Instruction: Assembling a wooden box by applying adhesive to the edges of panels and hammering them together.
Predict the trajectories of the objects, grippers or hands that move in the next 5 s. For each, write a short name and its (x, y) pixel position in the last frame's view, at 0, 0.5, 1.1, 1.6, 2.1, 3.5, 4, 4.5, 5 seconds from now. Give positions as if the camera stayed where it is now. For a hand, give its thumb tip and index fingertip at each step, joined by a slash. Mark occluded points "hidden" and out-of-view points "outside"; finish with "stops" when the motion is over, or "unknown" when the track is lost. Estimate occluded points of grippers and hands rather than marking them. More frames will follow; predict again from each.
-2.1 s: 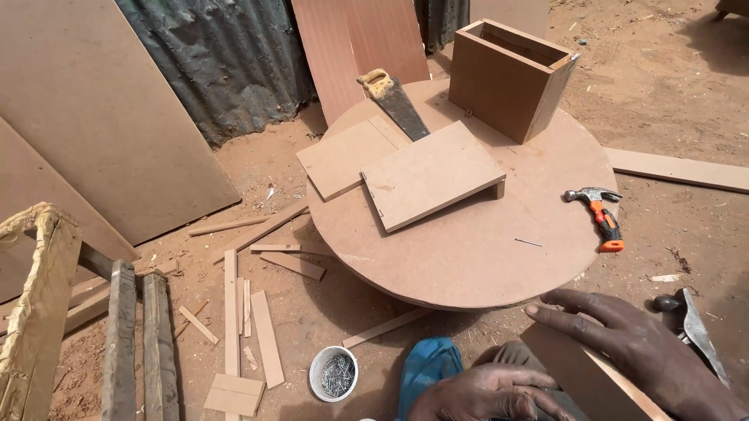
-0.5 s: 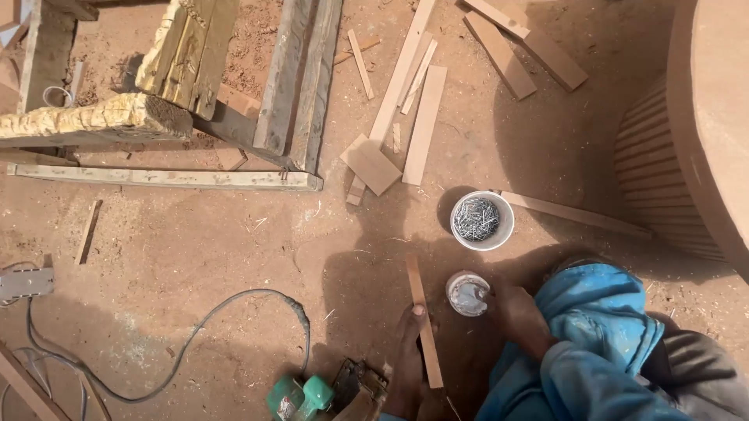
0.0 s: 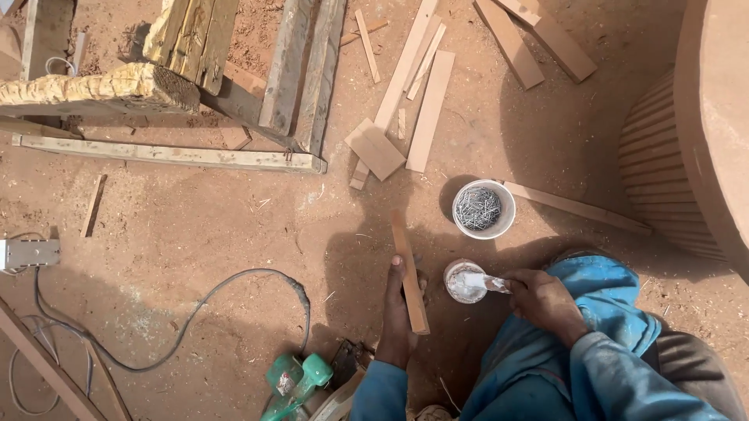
small MDF side panel: (410, 278) (449, 278) (551, 365) (612, 406) (580, 373) (622, 414) outside (586, 357) (571, 330)
flat glue spreader stick: (483, 282) (540, 267) (631, 415) outside outside outside outside outside outside
left hand: (394, 260)/(423, 259) (431, 257)/(473, 257) (548, 342)/(598, 350) (614, 363)/(609, 414) (578, 355)/(609, 363) (632, 381)/(659, 412) (631, 390)/(647, 414) (582, 330)/(619, 366) (570, 301)/(597, 342)
right hand: (507, 281)/(501, 294) (595, 294)/(564, 272) outside outside outside outside outside outside outside

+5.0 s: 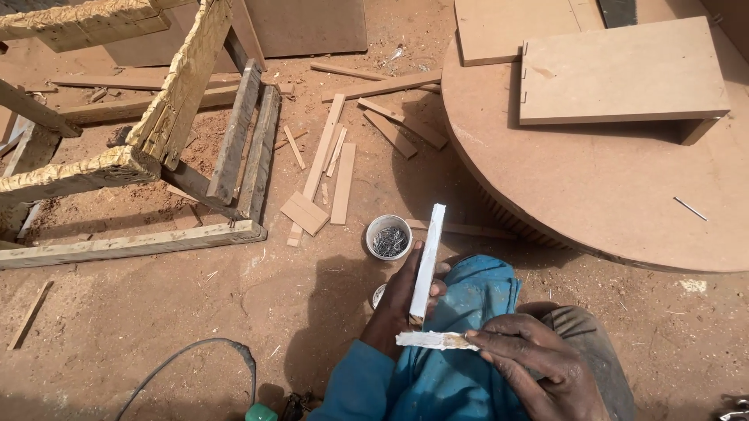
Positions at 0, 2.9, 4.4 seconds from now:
small MDF side panel: (427, 264) (646, 192) (630, 131)
MDF panel assembly with nails: (620, 72) (733, 43) outside
left hand: (419, 243)/(447, 269) (628, 98)/(614, 103) (679, 158)/(650, 150)
right hand: (489, 357)/(467, 337) (667, 227)/(654, 251) (659, 182)/(659, 171)

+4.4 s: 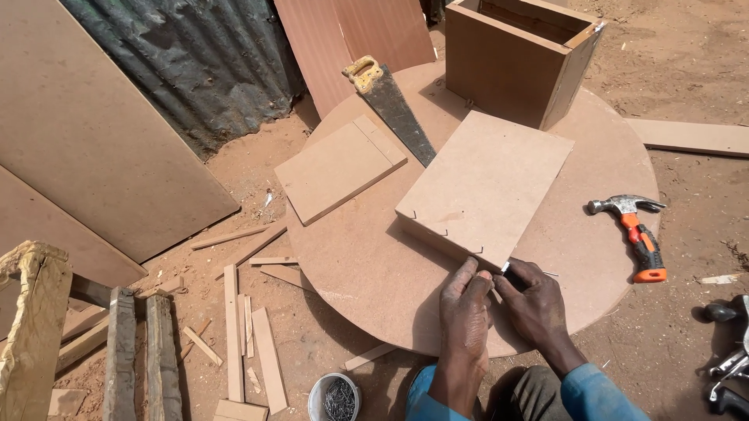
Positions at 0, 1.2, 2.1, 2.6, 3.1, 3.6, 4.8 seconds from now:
small MDF side panel: (447, 248) (448, 258) (446, 261) (444, 260) (444, 258) (447, 259) (458, 267)
claw hammer with orange and black handle: (635, 233) (635, 233) (635, 233) (635, 233) (635, 233) (625, 232) (483, 310)
left hand: (486, 275)/(471, 257) (398, 203)/(407, 218) (395, 206)/(405, 224) (391, 206)/(404, 223) (392, 205)/(404, 222) (392, 205)/(400, 225) (454, 257)/(457, 242)
right hand: (496, 276)/(491, 263) (483, 285)/(484, 281) (477, 285)/(486, 288) (481, 279)/(492, 268) (482, 276)/(489, 269) (598, 254)/(618, 235) (508, 326)/(490, 308)

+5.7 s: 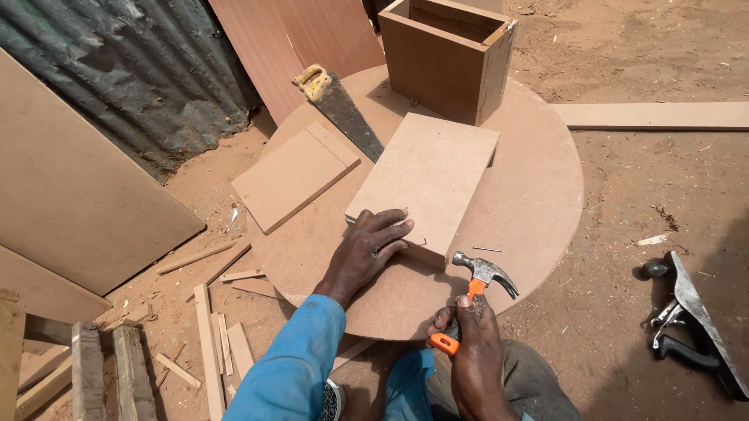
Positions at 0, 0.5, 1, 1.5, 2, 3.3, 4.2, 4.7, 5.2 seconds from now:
MDF panel assembly with nails: (426, 181) (433, 180) (445, 168) (454, 164) (461, 159) stops
claw hammer with orange and black handle: (472, 297) (479, 299) (480, 261) (440, 241) (511, 251) (445, 249) (449, 242) (451, 247) (453, 252)
right hand: (467, 298)/(453, 304) (466, 302)/(465, 309) (476, 290)/(482, 248) (452, 266)/(433, 232) (510, 261)/(512, 236) (457, 278)/(441, 238) (460, 270)/(449, 239) (460, 274)/(453, 243) (460, 282)/(458, 251)

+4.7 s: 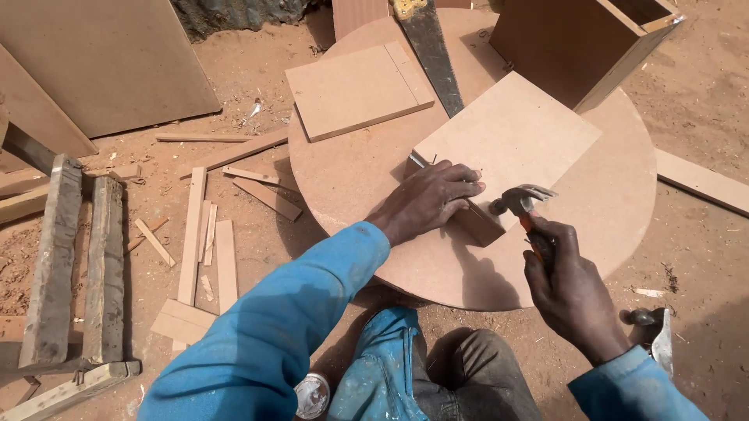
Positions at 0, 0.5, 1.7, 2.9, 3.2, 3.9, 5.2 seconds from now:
small MDF side panel: (474, 220) (474, 223) (450, 175) (449, 163) (449, 161) (453, 177) (464, 161)
MDF panel assembly with nails: (508, 147) (507, 148) (534, 141) stops
claw hammer with orange and black handle: (531, 228) (527, 234) (512, 97) (520, 58) (522, 46) (507, 66) (470, 74)
left hand: (463, 203)/(482, 190) (464, 207)/(481, 191) (419, 147)/(422, 134) unknown
right hand: (531, 259)/(535, 225) (521, 266)/(534, 235) (516, 106)/(511, 104) unknown

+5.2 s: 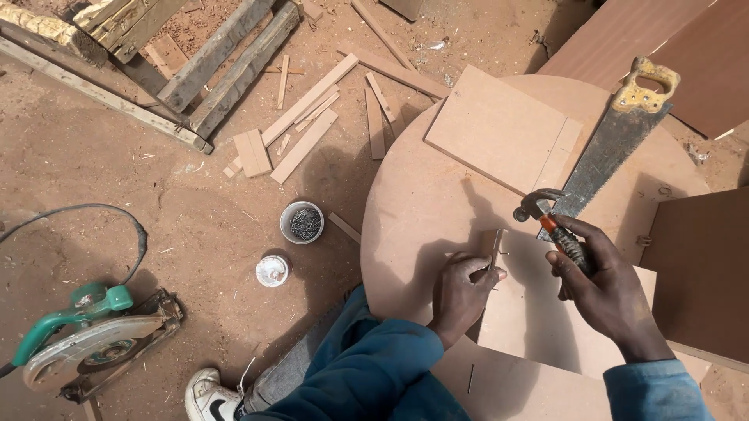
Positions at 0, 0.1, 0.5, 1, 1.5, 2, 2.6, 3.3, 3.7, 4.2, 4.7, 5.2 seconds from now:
claw hammer with orange and black handle: (557, 233) (524, 222) (495, 221) (503, 222) (568, 270) (541, 267) (587, 334) (573, 322) (530, 280) (527, 286) (565, 290) (567, 289)
left hand: (499, 272)/(494, 286) (498, 273)/(489, 291) (497, 270)/(488, 288) (506, 272)/(500, 262) (512, 270)/(499, 259) (517, 266)/(515, 272) (517, 267)/(506, 270) (515, 267)/(503, 260) (510, 268)/(496, 269) (512, 266)/(489, 266) (512, 268)/(500, 235) (490, 336)/(463, 323)
right hand: (552, 254)/(556, 225) (531, 238)/(523, 215) (504, 231)/(486, 219) (509, 236)/(493, 217) (555, 291)/(578, 257) (532, 306)/(544, 266) (562, 340)/(599, 338) (554, 318)/(551, 322) (527, 310)/(532, 273) (521, 318)/(529, 286) (550, 306)/(576, 281) (549, 302)/(577, 283)

